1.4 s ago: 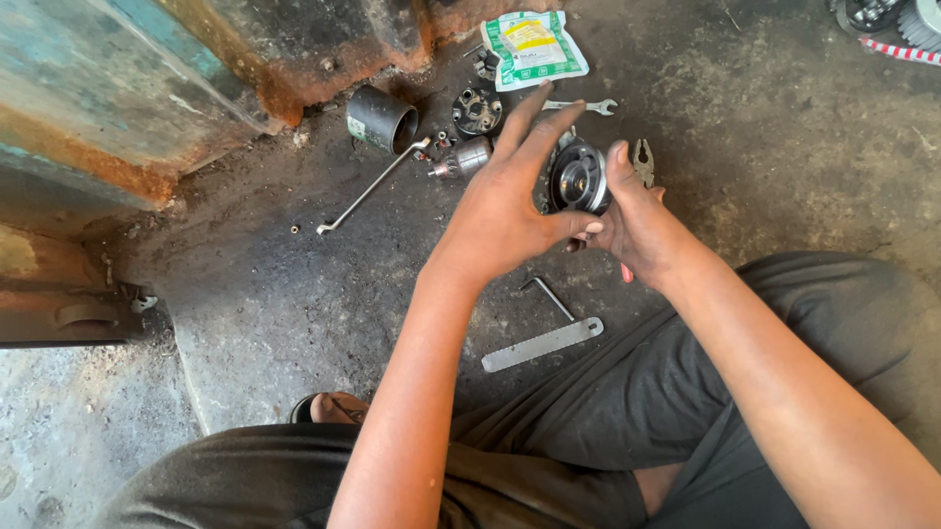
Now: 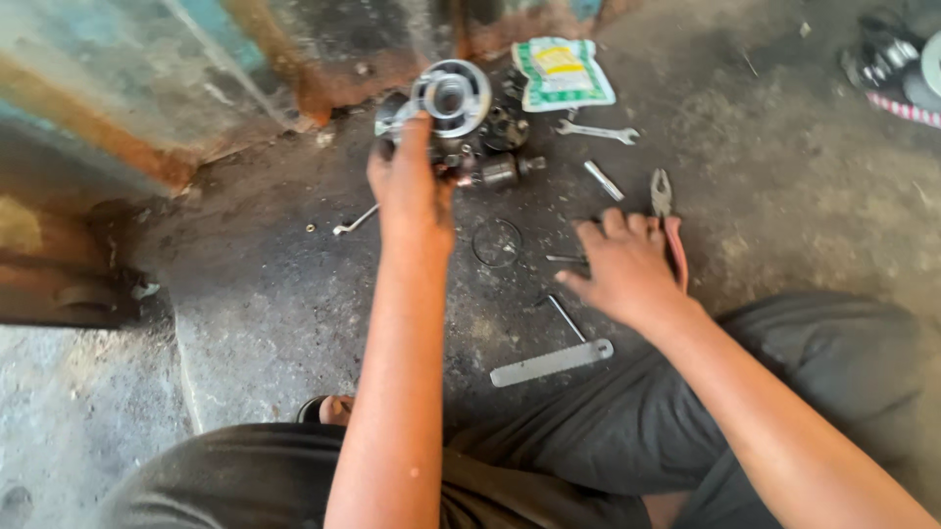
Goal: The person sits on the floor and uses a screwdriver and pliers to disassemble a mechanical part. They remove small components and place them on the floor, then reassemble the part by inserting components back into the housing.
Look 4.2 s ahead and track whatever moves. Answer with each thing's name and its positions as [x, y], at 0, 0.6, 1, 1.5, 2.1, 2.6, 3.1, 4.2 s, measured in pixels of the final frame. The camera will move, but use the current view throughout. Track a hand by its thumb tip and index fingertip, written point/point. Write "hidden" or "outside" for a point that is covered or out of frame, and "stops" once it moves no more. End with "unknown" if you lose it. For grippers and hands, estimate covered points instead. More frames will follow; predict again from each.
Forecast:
round metal motor housing: [444, 103] [463, 111] [465, 121] [534, 149] [547, 147] [548, 157] [556, 155] [563, 160]
thin black rubber O-ring: [497, 242] [494, 242] [522, 202] [561, 149] [560, 143] [563, 152] hidden hidden
left hand: [419, 115]/[413, 112] [440, 116]/[417, 109] [445, 122]/[422, 106] [511, 140]/[501, 145] [508, 137]/[508, 148] [511, 140]/[517, 147] [519, 146]/[517, 142] [543, 155]/[546, 149]
right hand: [565, 280]/[580, 226] [495, 268]/[484, 207] [511, 226]/[529, 136] [542, 184]/[580, 69] [537, 186]/[587, 65] [541, 186]/[569, 109] [548, 173]/[578, 100] [600, 127]/[567, 124]

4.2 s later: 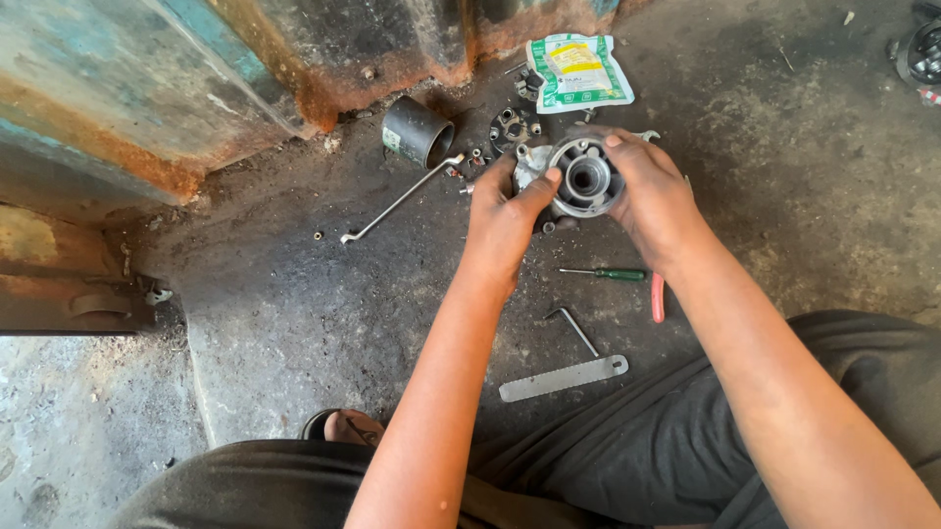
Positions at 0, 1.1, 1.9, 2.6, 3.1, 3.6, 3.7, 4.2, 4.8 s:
round metal motor housing: [575, 176] [569, 163] [567, 177] [571, 194] [545, 188] [524, 191] [524, 191] [535, 199] [516, 191]
left hand: [554, 172]/[557, 164] [543, 167]/[529, 113] [536, 166]/[542, 124] [544, 181]/[554, 158] [494, 168]/[513, 147] [472, 170]/[488, 157] [473, 172]/[486, 160] [485, 171]/[500, 166] [468, 170]/[478, 159]
right hand: [615, 141]/[580, 136] [619, 141]/[565, 113] [620, 151]/[572, 124] [625, 169]/[590, 146] [613, 137]/[550, 135] [566, 172]/[542, 174] [567, 171]/[544, 171] [576, 171]/[556, 171] [521, 232]/[525, 155]

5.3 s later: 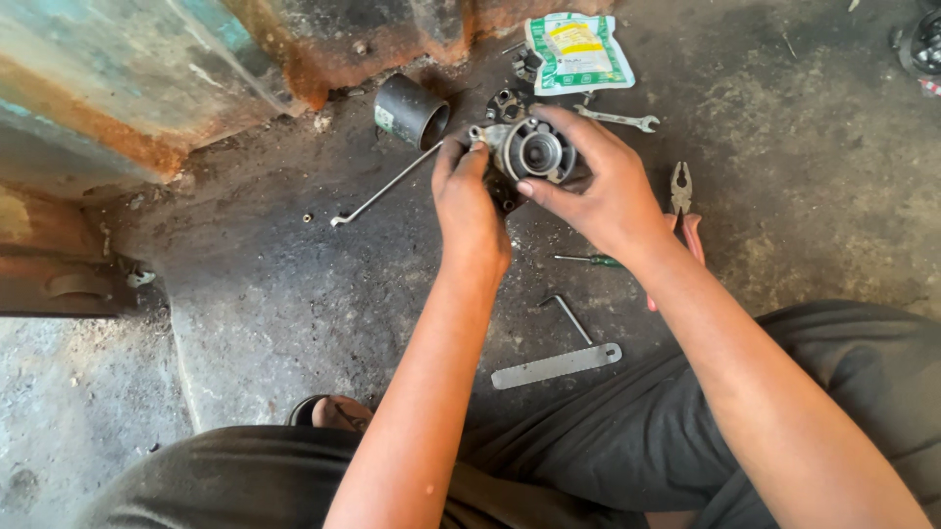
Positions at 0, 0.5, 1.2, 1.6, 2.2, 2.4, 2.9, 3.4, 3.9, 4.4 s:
round metal motor housing: [529, 156] [520, 163] [507, 171] [550, 250] [561, 247] [556, 236] [505, 147] [499, 137] [490, 137] [529, 157]
thin black rubber O-ring: hidden hidden hidden hidden hidden hidden [521, 223] [531, 230] [551, 211] [550, 169]
left hand: [477, 144]/[485, 125] [470, 151]/[478, 135] [487, 167]/[488, 135] [524, 247]/[531, 229] [568, 278]/[536, 201] [562, 270]/[519, 207] [484, 111]/[479, 135] [438, 100]/[511, 118] [424, 96]/[500, 110] [477, 109]/[541, 139]
right hand: [523, 193]/[539, 109] [524, 177]/[608, 68] [643, 101]/[664, 68] [638, 106]/[659, 77] [624, 119]/[637, 96] [629, 113]/[643, 94] [597, 135]/[611, 120] [544, 221]/[558, 206] [560, 179]/[568, 164] [572, 137]/[591, 130]

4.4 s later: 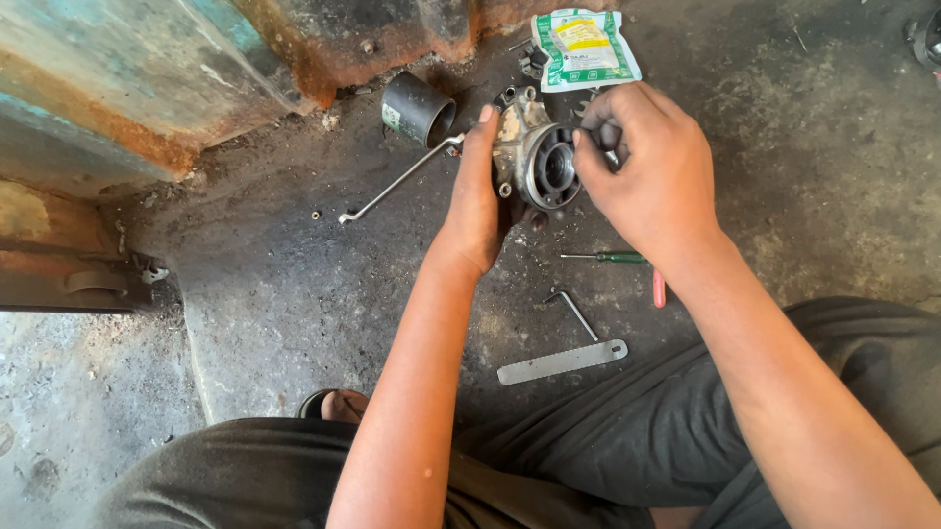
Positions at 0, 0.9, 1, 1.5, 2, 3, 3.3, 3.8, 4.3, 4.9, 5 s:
round metal motor housing: [537, 157] [539, 157] [539, 157] [535, 151] [515, 140] [526, 150] [543, 210] [544, 209] [541, 226] stops
thin black rubber O-ring: [556, 169] [556, 169] [556, 168] [555, 159] [531, 144] [545, 156] hidden hidden hidden hidden hidden
left hand: [485, 110]/[548, 139] [486, 109]/[548, 141] [485, 108]/[551, 143] [468, 108]/[541, 126] [434, 104]/[529, 116] [463, 118]/[532, 131] [519, 160]/[511, 188] [571, 218]/[500, 183] [566, 245]/[502, 185] [555, 226]/[501, 176] [535, 212]/[491, 165]
right hand: [579, 137]/[598, 130] [582, 134]/[590, 122] [583, 135]/[587, 124] [593, 124]/[588, 106] [571, 177]/[568, 90] [551, 203]/[562, 121] [532, 238]/[533, 184] [571, 225]/[571, 193] [618, 166]/[633, 142] [632, 232]/[640, 207] [605, 250]/[610, 221]

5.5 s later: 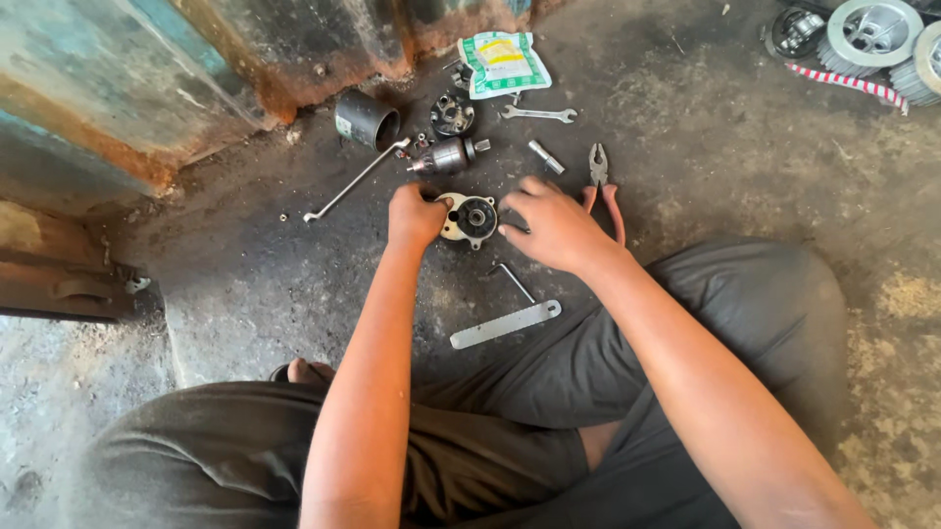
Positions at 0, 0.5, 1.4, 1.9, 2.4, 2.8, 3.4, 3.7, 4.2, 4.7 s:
small green-handled screwdriver: [523, 227] [523, 227] [523, 227] [523, 227] [523, 227] [523, 227] [523, 227] [523, 227] [520, 231] [490, 196]
left hand: [449, 202]/[436, 195] [451, 201]/[435, 198] [449, 225]/[422, 204] [450, 252]/[441, 199] [454, 246]/[444, 200] [457, 245]/[446, 199] [451, 234]/[431, 208] [477, 213]/[470, 200] [435, 168]/[422, 169] [444, 177]/[433, 176]
right hand: [504, 232]/[507, 207] [504, 236]/[508, 214] [505, 238]/[511, 214] [502, 238]/[506, 214] [502, 237]/[505, 215] [501, 237]/[504, 215] [583, 190]/[628, 178] [564, 217]/[602, 168] [546, 248]/[551, 232] [488, 216]/[499, 197]

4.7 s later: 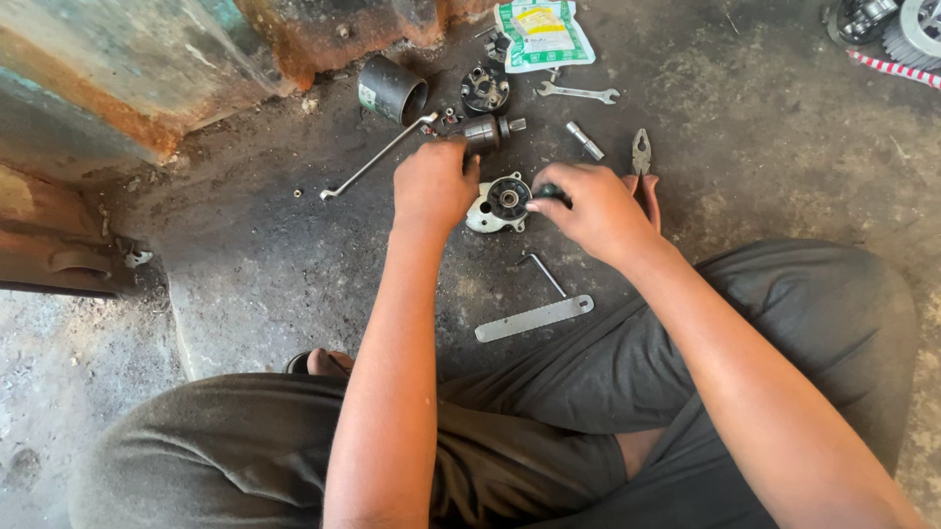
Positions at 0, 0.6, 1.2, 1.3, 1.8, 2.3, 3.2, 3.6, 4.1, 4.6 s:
round metal motor housing: [501, 203] [501, 203] [517, 214] [514, 216] [519, 213] [508, 226] [506, 218] [500, 226] [509, 234] [510, 235]
small green-handled screwdriver: [545, 191] [530, 210] [538, 194] [527, 188] [548, 187] [543, 196] [577, 155] [571, 169] [575, 157] [575, 157]
left hand: [475, 160]/[462, 159] [478, 162]/[465, 162] [517, 238]/[504, 203] [526, 245]/[507, 201] [504, 235]/[508, 202] [472, 215]/[481, 173] [501, 200]/[483, 180] [495, 203]/[475, 188] [497, 204]/[494, 183] [497, 195]/[494, 180]
right hand: [529, 208]/[541, 187] [523, 222]/[527, 200] [517, 205]/[524, 195] [510, 192]/[518, 182] [537, 173]/[543, 190] [545, 163]/[540, 189] [599, 123]/[584, 148] [564, 157]/[601, 133] [517, 204]/[525, 196] [521, 197]/[526, 190]

